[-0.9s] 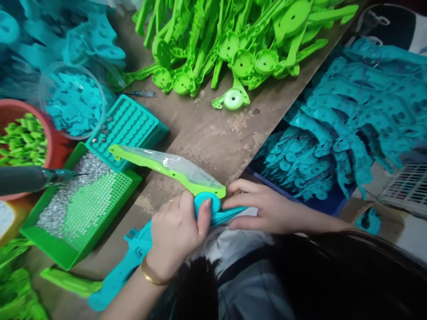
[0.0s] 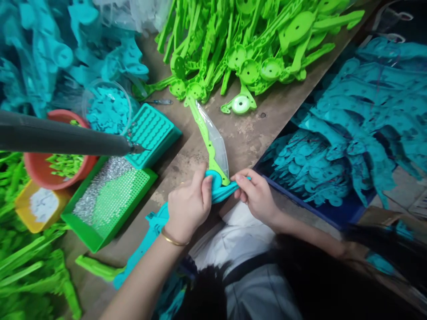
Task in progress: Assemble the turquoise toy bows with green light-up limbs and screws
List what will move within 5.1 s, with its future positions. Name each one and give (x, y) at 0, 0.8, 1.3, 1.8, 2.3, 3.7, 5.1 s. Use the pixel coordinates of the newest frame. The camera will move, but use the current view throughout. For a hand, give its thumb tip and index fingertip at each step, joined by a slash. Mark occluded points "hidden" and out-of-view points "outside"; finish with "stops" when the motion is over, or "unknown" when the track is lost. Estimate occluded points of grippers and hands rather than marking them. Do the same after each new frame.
turquoise toy bow with green limbs: (160, 222) (166, 212) (166, 208) (191, 207) (189, 200) (199, 183) (193, 190)
left hand: (207, 178)/(200, 163) (210, 166)/(203, 153) (209, 163)/(204, 150) (195, 171)/(196, 183) (165, 220)/(167, 234) (151, 261)/(161, 259) outside/(162, 306)
right hand: (236, 175)/(232, 179) (218, 177)/(218, 176) (230, 166)/(226, 169) (218, 177)/(223, 173) (222, 174)/(224, 166) (156, 306)/(174, 287) outside

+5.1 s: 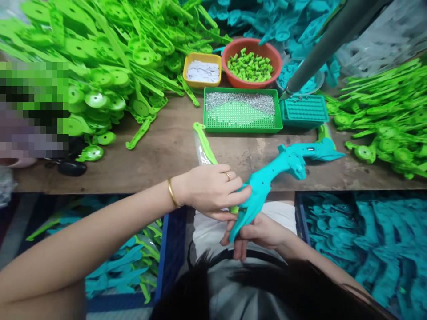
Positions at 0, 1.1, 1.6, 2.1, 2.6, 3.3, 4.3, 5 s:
turquoise toy bow with green limbs: (291, 160) (274, 163) (258, 176) (249, 171) (248, 168) (243, 169) (246, 168) (251, 172)
gray electric screwdriver: (324, 49) (324, 49) (324, 49) (324, 49) (324, 49) (324, 49) (324, 49) (360, 41)
left hand: (240, 219)/(249, 195) (213, 130)/(208, 135) (198, 123)/(198, 127) (180, 118)/(173, 122) (279, 173)/(280, 162) (278, 169)/(281, 161) (196, 133)/(185, 124) (187, 125)/(182, 119)
right hand: (242, 234)/(224, 233) (219, 209)/(209, 211) (196, 207)/(195, 214) (314, 83)/(314, 87) (345, 93)/(343, 91) (286, 163)/(285, 165) (265, 170)/(262, 154) (347, 66)/(369, 40)

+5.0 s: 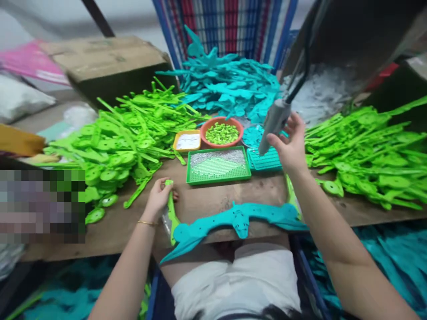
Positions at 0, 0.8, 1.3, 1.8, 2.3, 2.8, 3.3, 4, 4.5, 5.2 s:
turquoise toy bow with green limbs: (240, 218) (258, 211) (256, 211) (259, 214) (249, 213) (249, 214) (253, 200) (252, 199) stops
gray electric screwdriver: (274, 124) (230, 154) (231, 155) (230, 151) (206, 150) (200, 155) (225, 145) (211, 168) (226, 139) (236, 145)
left hand: (173, 186)/(170, 181) (178, 183)/(180, 185) (177, 183)/(180, 185) (185, 186)/(184, 187) (183, 187)/(184, 187) (182, 186)/(183, 186) (179, 193)/(175, 187) (187, 201)/(179, 196) (184, 206)/(180, 202) (193, 206)/(186, 201)
right hand: (265, 143)/(274, 127) (197, 157)/(201, 157) (195, 160)/(201, 158) (196, 156)/(202, 156) (159, 162)/(166, 163) (157, 164)/(166, 164) (187, 153)/(194, 153) (162, 187)/(169, 185) (182, 152)/(189, 150) (186, 160)/(192, 156)

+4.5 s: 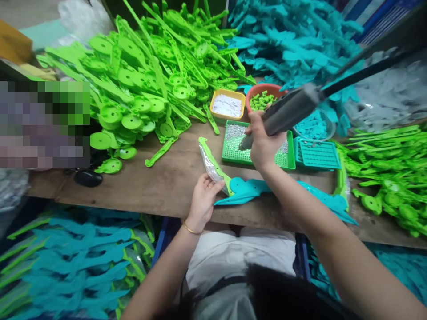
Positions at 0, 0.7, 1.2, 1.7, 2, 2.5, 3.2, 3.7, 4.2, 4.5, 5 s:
gray electric screwdriver: (284, 114) (305, 125) (284, 159) (281, 119) (281, 120) (289, 166) (288, 120) (282, 122) (293, 168) (281, 175) (270, 185)
left hand: (226, 181)/(214, 173) (236, 184)/(218, 174) (236, 184)/(219, 174) (235, 184)/(218, 174) (233, 181)/(219, 174) (231, 182)/(220, 174) (228, 189)/(217, 178) (222, 191)/(216, 191) (223, 192)/(209, 188) stops
right hand: (250, 116)/(253, 116) (266, 130)/(269, 126) (243, 171)/(248, 159) (255, 119)/(256, 121) (258, 117)/(260, 119) (239, 179)/(244, 162) (262, 118)/(266, 120) (256, 123)/(258, 125) (253, 175)/(262, 157) (238, 183)/(247, 166) (231, 191)/(240, 174)

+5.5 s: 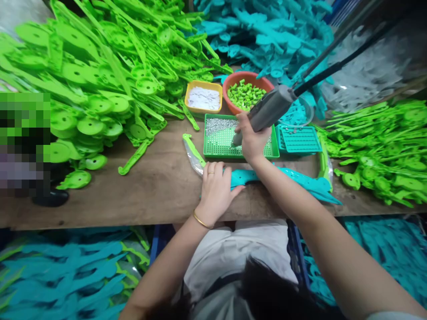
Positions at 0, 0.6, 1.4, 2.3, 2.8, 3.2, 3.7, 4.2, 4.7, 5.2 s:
turquoise toy bow with green limbs: (270, 176) (267, 179) (259, 178) (259, 179) (258, 180) stops
gray electric screwdriver: (268, 110) (301, 123) (296, 109) (293, 137) (273, 142) (277, 116) (320, 115) (294, 143) (282, 114) (290, 113)
left hand: (242, 186)/(232, 172) (235, 187)/(226, 173) (230, 189)/(220, 178) (237, 182)/(230, 175) (233, 183)/(226, 176) (260, 198)/(244, 169) stops
right hand: (240, 111)/(242, 116) (255, 133)/(258, 127) (251, 120)/(253, 123) (253, 145)/(257, 135) (242, 148)/(247, 137) (251, 116)/(253, 119) (277, 124)/(274, 122) (256, 155)/(259, 148) (253, 114)/(253, 112) (260, 113)/(259, 112)

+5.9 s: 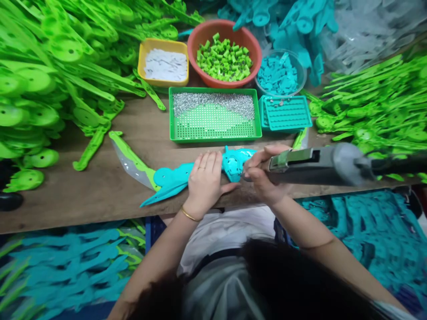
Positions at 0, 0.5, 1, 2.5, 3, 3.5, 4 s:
turquoise toy bow with green limbs: (232, 164) (223, 174) (222, 172) (220, 174) (220, 170) stops
gray electric screwdriver: (317, 165) (285, 70) (277, 75) (275, 69) (265, 77) (311, 131) (291, 137)
left hand: (235, 180)/(220, 153) (236, 190)/(216, 158) (239, 171)/(227, 160) (239, 171)/(230, 158) (239, 171)/(229, 159) (231, 167)/(223, 158) (231, 167)/(222, 158)
right hand: (247, 172)/(260, 152) (239, 78)/(244, 83) (237, 76)/(239, 81) (235, 75)/(241, 84) (232, 82)/(239, 83) (259, 140)/(262, 135) (243, 145)/(251, 143)

